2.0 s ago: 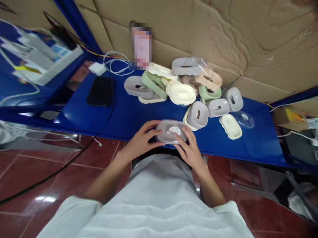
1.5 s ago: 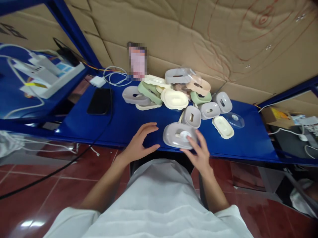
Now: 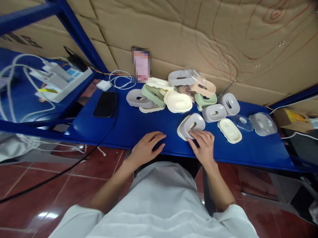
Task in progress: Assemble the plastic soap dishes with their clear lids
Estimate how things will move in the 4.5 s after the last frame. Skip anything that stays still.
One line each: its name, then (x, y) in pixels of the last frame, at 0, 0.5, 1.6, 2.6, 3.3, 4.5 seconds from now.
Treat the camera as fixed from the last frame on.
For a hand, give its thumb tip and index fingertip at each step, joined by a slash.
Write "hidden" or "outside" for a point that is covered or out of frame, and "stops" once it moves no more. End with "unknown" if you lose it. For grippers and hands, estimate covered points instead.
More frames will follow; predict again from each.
cream soap dish base: (182, 130) (176, 137) (173, 139) (172, 140) hidden hidden
gray slotted soap tray: (193, 126) (204, 129) (175, 139) (173, 140) (174, 140) (254, 137)
clear plastic lid: (192, 77) (192, 77) (192, 77) (191, 119) (174, 138) (255, 135)
left hand: (162, 144)/(166, 137) (171, 151)/(168, 145) (167, 151)/(169, 146) (165, 150)/(167, 138) (167, 150)/(166, 141) (169, 149)/(174, 139)
right hand: (188, 139)/(187, 134) (196, 142)/(196, 132) (182, 153)/(178, 146) (192, 131)/(199, 114) (178, 152)/(180, 137) (240, 145)/(267, 143)

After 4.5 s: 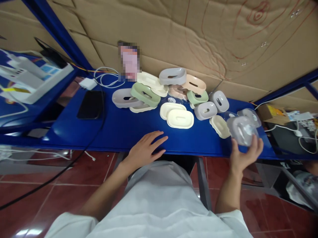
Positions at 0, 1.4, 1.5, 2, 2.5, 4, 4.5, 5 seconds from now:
gray slotted soap tray: (242, 132) (250, 139) stops
clear plastic lid: (243, 130) (252, 138) stops
cream soap dish base: (180, 118) (171, 137) (171, 137) (166, 145) (171, 148) (172, 135) stops
gray slotted soap tray: (206, 110) (204, 117) (199, 115) (173, 135) (177, 131) (173, 135) (173, 136) (175, 132)
left hand: (163, 149)/(168, 138) (162, 148)/(166, 144) (162, 147)/(166, 141) (162, 147)/(165, 134) (169, 158)/(169, 137) (164, 145)/(168, 141) (163, 145)/(167, 143) (161, 143)/(165, 142)
right hand: (231, 140)/(253, 136) (197, 126)/(199, 118) (197, 130)/(195, 123) (181, 148)/(180, 140) (182, 145)/(183, 139) (177, 147)/(175, 139) (203, 132)/(197, 124) (231, 124)/(227, 112)

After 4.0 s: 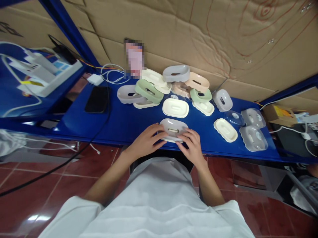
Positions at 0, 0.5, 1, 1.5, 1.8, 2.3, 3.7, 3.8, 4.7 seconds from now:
cream soap dish base: (173, 131) (173, 131) (172, 130) (171, 127) (168, 125) (171, 120) hidden hidden hidden
gray slotted soap tray: (173, 130) (173, 131) (173, 131) (171, 130) (168, 127) (171, 121) (168, 121) (168, 122) (171, 124)
clear plastic lid: (235, 118) (235, 118) (234, 115) (234, 113) (230, 114) (193, 115) (166, 114) (166, 115) (170, 118)
left hand: (165, 140)/(168, 136) (164, 140)/(167, 139) (162, 139)/(166, 138) (159, 136)/(164, 136) (156, 134)/(162, 133) (161, 132)/(165, 130) (164, 131)/(165, 116) (163, 132)/(166, 119) (163, 133)/(164, 121)
right hand: (178, 143)/(176, 135) (204, 129)/(199, 121) (234, 123)/(230, 112) (228, 118)/(230, 106) (224, 123)/(229, 108) (186, 132)/(192, 112) (169, 132)/(166, 117) (169, 136)/(165, 119) (173, 139)/(169, 128)

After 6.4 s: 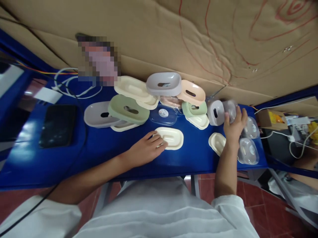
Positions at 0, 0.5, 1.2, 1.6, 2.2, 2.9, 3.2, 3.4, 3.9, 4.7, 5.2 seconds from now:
gray slotted soap tray: (216, 112) (212, 109) (168, 133) (169, 137) (169, 138) (168, 139) (169, 140) (169, 140) (166, 140) (169, 141) (227, 131)
clear plastic lid: (171, 102) (171, 102) (171, 102) (171, 102) (172, 103) (187, 132) (184, 134) (172, 136) (166, 138) (169, 139) (228, 129)
left hand: (162, 146)/(165, 145) (161, 146)/(172, 142) (158, 145)/(162, 144) (159, 147)/(161, 146) (160, 148)/(161, 146) (159, 148)/(169, 140) (160, 149)/(170, 135) (160, 149)/(170, 133) (159, 152)/(167, 134) (160, 151)/(165, 137) (159, 145)/(166, 140)
right hand: (225, 114)/(235, 107) (208, 127)/(212, 119) (170, 146)/(165, 143) (189, 126)/(186, 127) (182, 114)/(182, 105) (202, 143)/(206, 136) (199, 144)/(192, 136) (183, 148)/(182, 136) (169, 152)/(165, 139) (172, 154)/(170, 141) (223, 135)/(234, 127)

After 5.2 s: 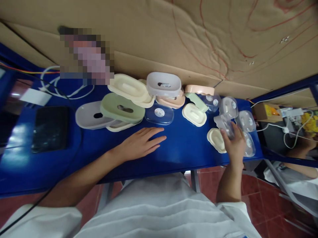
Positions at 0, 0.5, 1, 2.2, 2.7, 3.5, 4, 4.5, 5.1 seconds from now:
cream soap dish base: (216, 140) (216, 140) (205, 147) (165, 139) (160, 142) hidden hidden hidden hidden
green slotted soap tray: (197, 102) (197, 102) (197, 102) (167, 137) (162, 141) (161, 131) (161, 127) (161, 130) (168, 146)
clear plastic lid: (159, 114) (159, 114) (159, 114) (159, 114) (160, 116) (164, 125) (162, 124) (162, 128) (169, 143)
left hand: (158, 143)/(165, 138) (158, 143)/(161, 141) (157, 144)/(163, 140) (157, 145)/(162, 145) (158, 154)/(156, 150) (155, 140)/(163, 132) (154, 137)/(156, 130) (154, 140)/(157, 135) (159, 155)/(164, 149)
right hand: (221, 130)/(231, 122) (218, 131)/(230, 126) (210, 143)/(209, 142) (171, 153)/(167, 147) (170, 127)/(165, 116) (175, 135)/(168, 126) (166, 140)/(160, 128) (178, 129)/(176, 114) (173, 159)/(166, 130)

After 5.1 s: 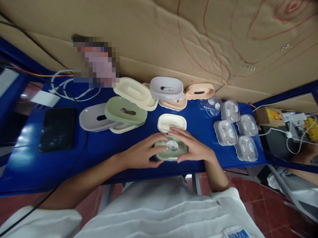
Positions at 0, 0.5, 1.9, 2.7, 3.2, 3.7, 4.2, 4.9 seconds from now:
green slotted soap tray: (170, 149) (217, 120) (235, 109) stops
clear plastic lid: (171, 145) (220, 121) (238, 107) stops
cream soap dish base: (172, 123) (172, 123) (166, 136) (165, 132) (164, 130) (165, 132) (168, 134) hidden
peach slotted soap tray: (200, 91) (200, 91) (200, 98) (168, 128) (165, 130) (165, 131) (168, 133) (164, 130)
clear plastic lid: (213, 107) (213, 107) (213, 107) (213, 107) (213, 107) (201, 113) (180, 126) (166, 128)
left hand: (161, 158)/(167, 151) (162, 148)/(169, 138) (156, 145)/(160, 144) (158, 140)/(162, 134) (158, 140)/(159, 137) (158, 141)/(161, 138) (156, 138)/(164, 127) (156, 137)/(164, 124)
right hand: (175, 162)/(168, 132) (210, 132)/(222, 112) (198, 106)/(201, 99) (172, 144)/(159, 138) (192, 118)/(193, 106) (193, 117)/(200, 109) (180, 137)/(178, 123) (164, 143)/(160, 127)

